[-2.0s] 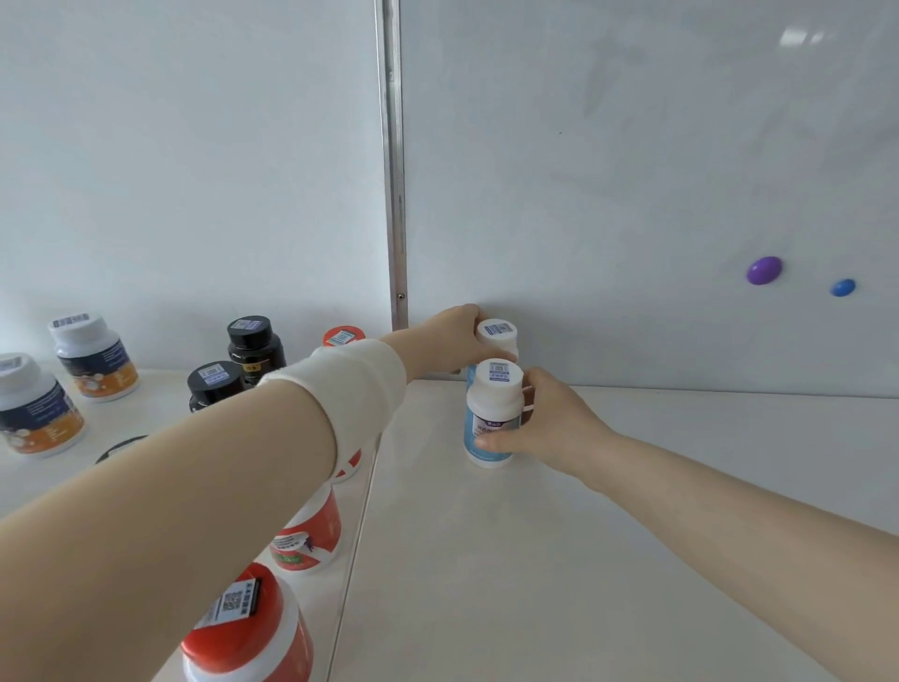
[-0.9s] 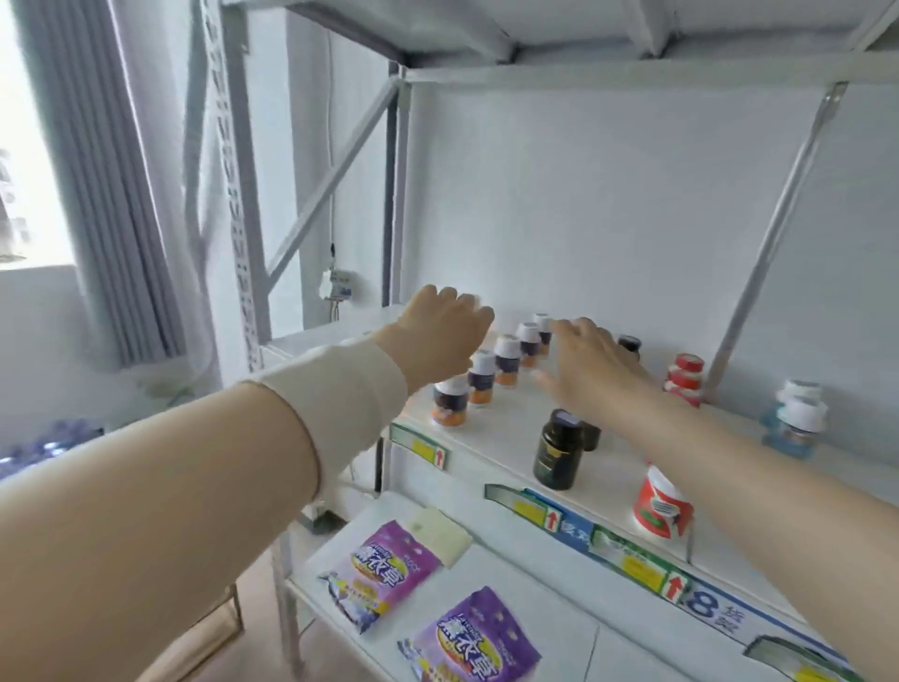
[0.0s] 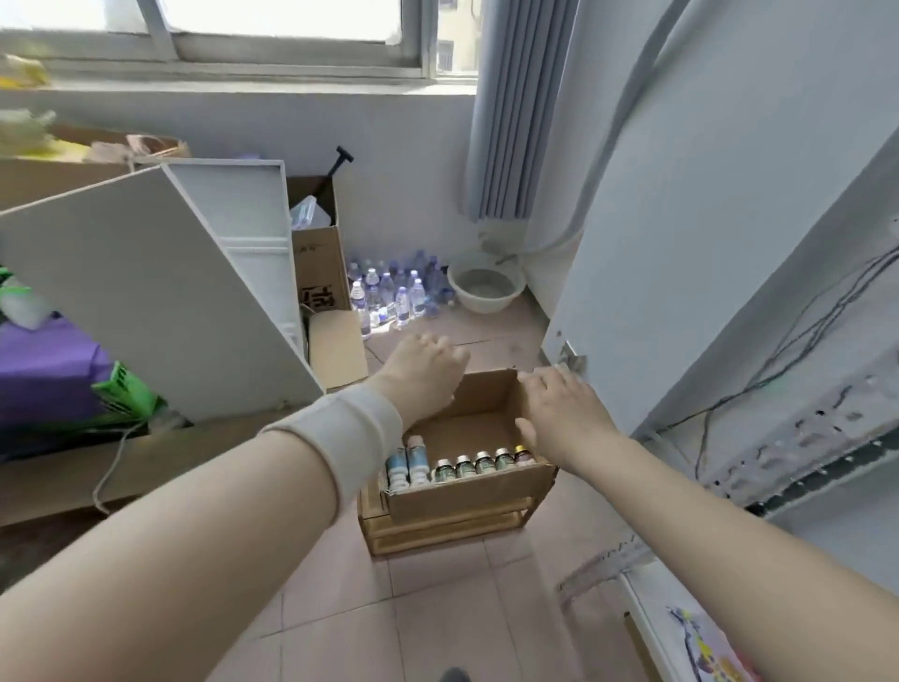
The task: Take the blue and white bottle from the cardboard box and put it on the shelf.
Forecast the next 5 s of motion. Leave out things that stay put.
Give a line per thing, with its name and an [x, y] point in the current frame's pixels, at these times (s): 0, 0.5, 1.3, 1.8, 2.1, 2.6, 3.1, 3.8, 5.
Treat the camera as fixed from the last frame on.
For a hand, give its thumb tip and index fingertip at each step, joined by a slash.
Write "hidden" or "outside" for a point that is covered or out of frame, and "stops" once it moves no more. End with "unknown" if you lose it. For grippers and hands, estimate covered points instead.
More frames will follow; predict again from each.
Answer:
white bottle with blue label: [396, 460] [398, 472] [399, 480] [408, 473] [410, 466] [443, 404] [595, 457] hidden hidden
white bottle with blue label: [417, 454] [417, 454] [415, 454] [444, 444] [443, 440] [488, 413] [621, 533] hidden hidden
left hand: [453, 385]/[455, 349] [391, 420]/[399, 407] [402, 448]/[397, 437] [417, 454]/[403, 443] [418, 446]/[403, 447] [448, 386]/[447, 382] [618, 440]/[617, 442] unknown
right hand: [514, 413]/[521, 365] [438, 435]/[440, 419] [408, 461]/[422, 462] [436, 449]/[453, 448] [435, 445]/[449, 448] [483, 416]/[481, 420] [620, 528]/[612, 537] unknown

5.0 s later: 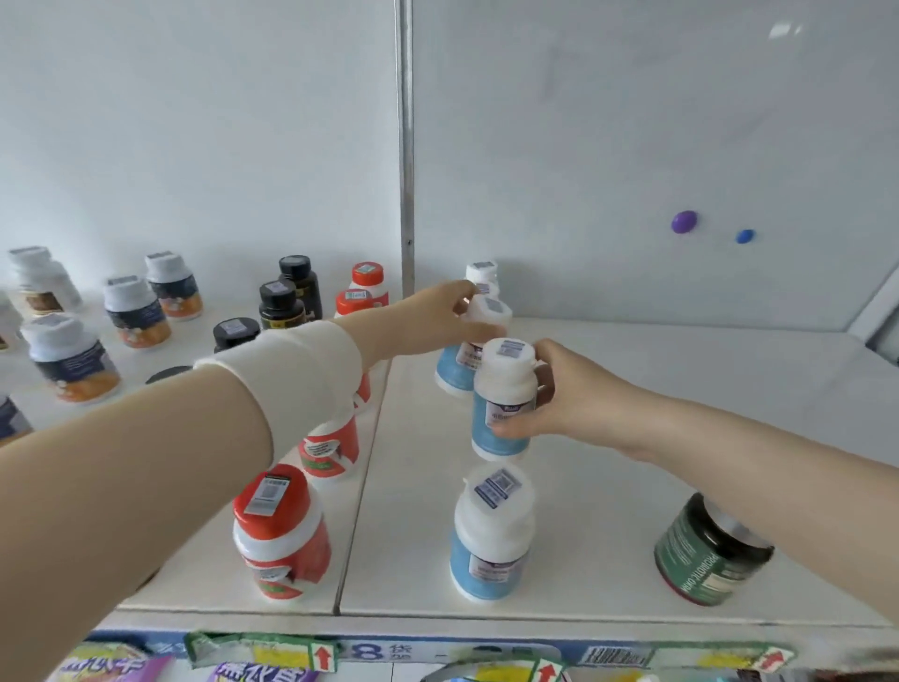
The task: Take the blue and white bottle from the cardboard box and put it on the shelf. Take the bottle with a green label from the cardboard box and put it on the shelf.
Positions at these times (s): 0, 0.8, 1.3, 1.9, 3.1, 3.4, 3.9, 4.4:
white bottle with blue label: [471, 346] [484, 358] stops
white bottle with blue label: [503, 399] [485, 421] stops
left hand: [505, 331]/[491, 308] [508, 358]/[495, 326] [426, 323]/[438, 261] outside outside outside outside outside
right hand: [483, 424]/[497, 365] [468, 453]/[488, 387] [512, 368]/[544, 309] outside outside outside outside outside

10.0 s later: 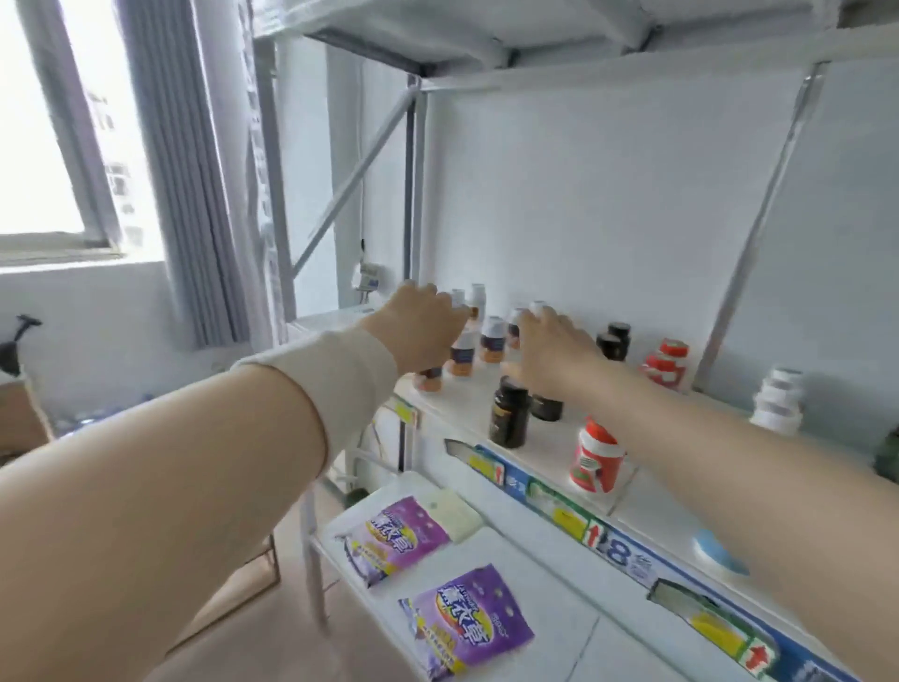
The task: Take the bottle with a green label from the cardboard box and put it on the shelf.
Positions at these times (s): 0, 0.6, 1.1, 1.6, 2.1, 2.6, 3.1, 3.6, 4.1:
green-label bottle with silver cap: hidden hidden [184, 503] [184, 503] [196, 523] [174, 511] [133, 439] [156, 365] [237, 398]
green-label bottle with silver cap: hidden hidden [202, 495] [202, 495] [211, 506] [204, 494] [173, 440] [170, 401] [168, 452]
left hand: [446, 331]/[456, 305] [106, 421]/[112, 402] [130, 461]/[125, 457] [139, 481]/[137, 489] [196, 505]/[181, 521] [173, 495]/[169, 506] [132, 424]/[138, 432] [168, 348]/[175, 356] [257, 367]/[265, 383]
right hand: [508, 355]/[518, 319] [164, 424]/[180, 397] [189, 441]/[197, 431] [196, 466]/[206, 462] [203, 508]/[209, 496] [197, 498]/[199, 488] [159, 444]/[179, 441] [161, 402]/[189, 403] [140, 448]/[233, 458]

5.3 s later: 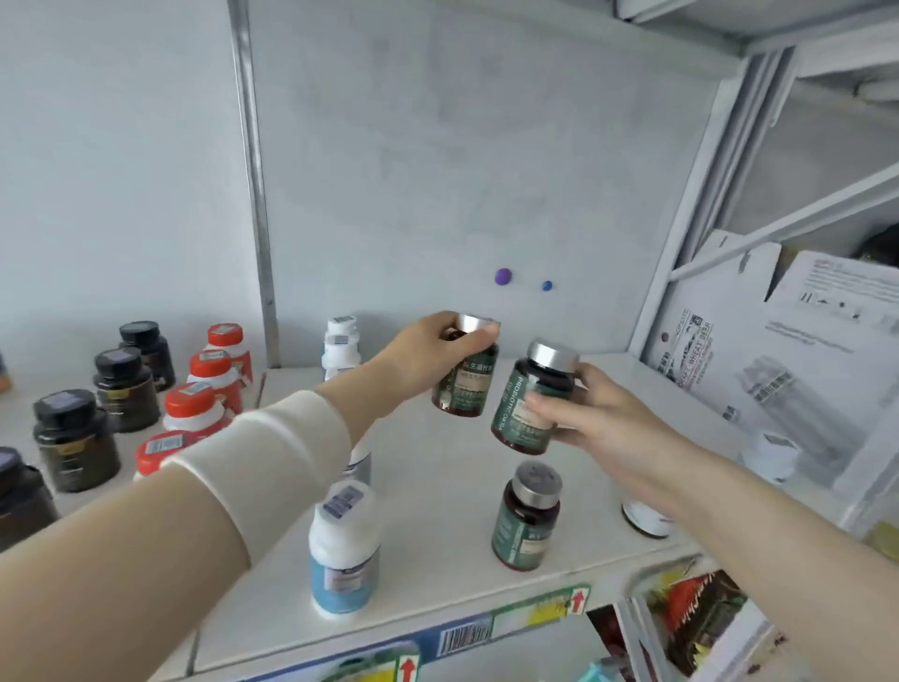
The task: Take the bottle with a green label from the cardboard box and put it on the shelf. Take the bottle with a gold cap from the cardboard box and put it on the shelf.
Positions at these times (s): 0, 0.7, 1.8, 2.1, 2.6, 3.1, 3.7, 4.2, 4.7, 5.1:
green-label bottle with silver cap: [466, 367] [466, 396] [464, 405] stops
green-label bottle with silver cap: [534, 398] [493, 437] [489, 425] stops
left hand: [496, 322]/[484, 337] [485, 386]/[461, 379] [377, 380]/[369, 342] outside unknown
right hand: [521, 397]/[528, 365] [493, 453]/[490, 406] [458, 404]/[459, 358] [127, 495]/[161, 414] unknown

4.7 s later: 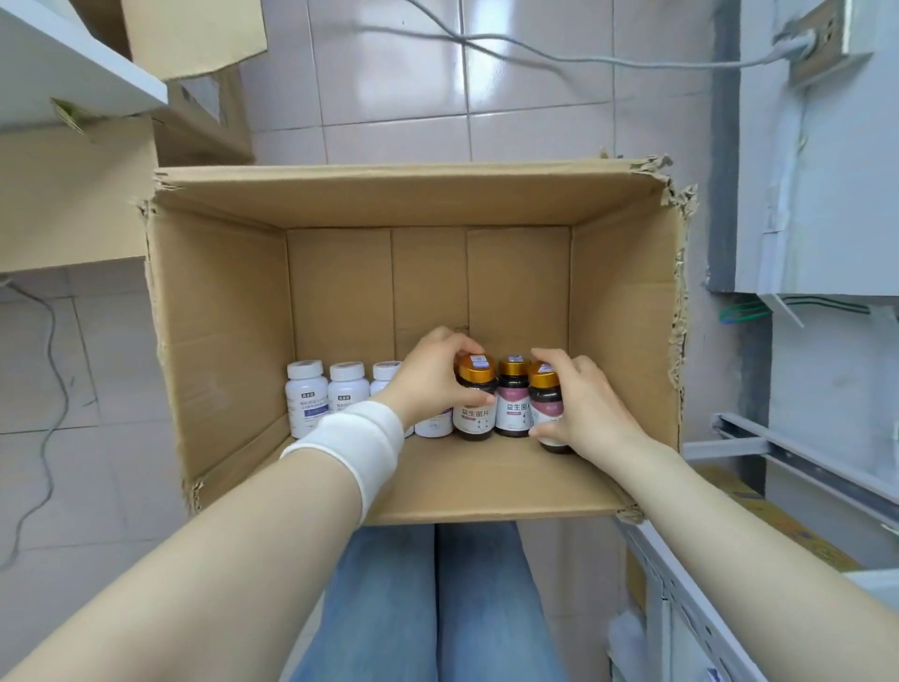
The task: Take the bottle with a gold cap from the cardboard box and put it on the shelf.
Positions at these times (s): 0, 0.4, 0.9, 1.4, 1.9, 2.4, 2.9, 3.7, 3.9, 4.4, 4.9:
dark bottle with gold cap: [475, 397] [449, 397] hidden hidden hidden hidden hidden hidden hidden hidden hidden
dark bottle with gold cap: [549, 408] [584, 446] outside hidden hidden hidden hidden hidden hidden hidden hidden
left hand: [490, 397]/[481, 351] [465, 379]/[457, 331] unknown
right hand: [529, 430]/[533, 346] [543, 453]/[578, 378] outside unknown

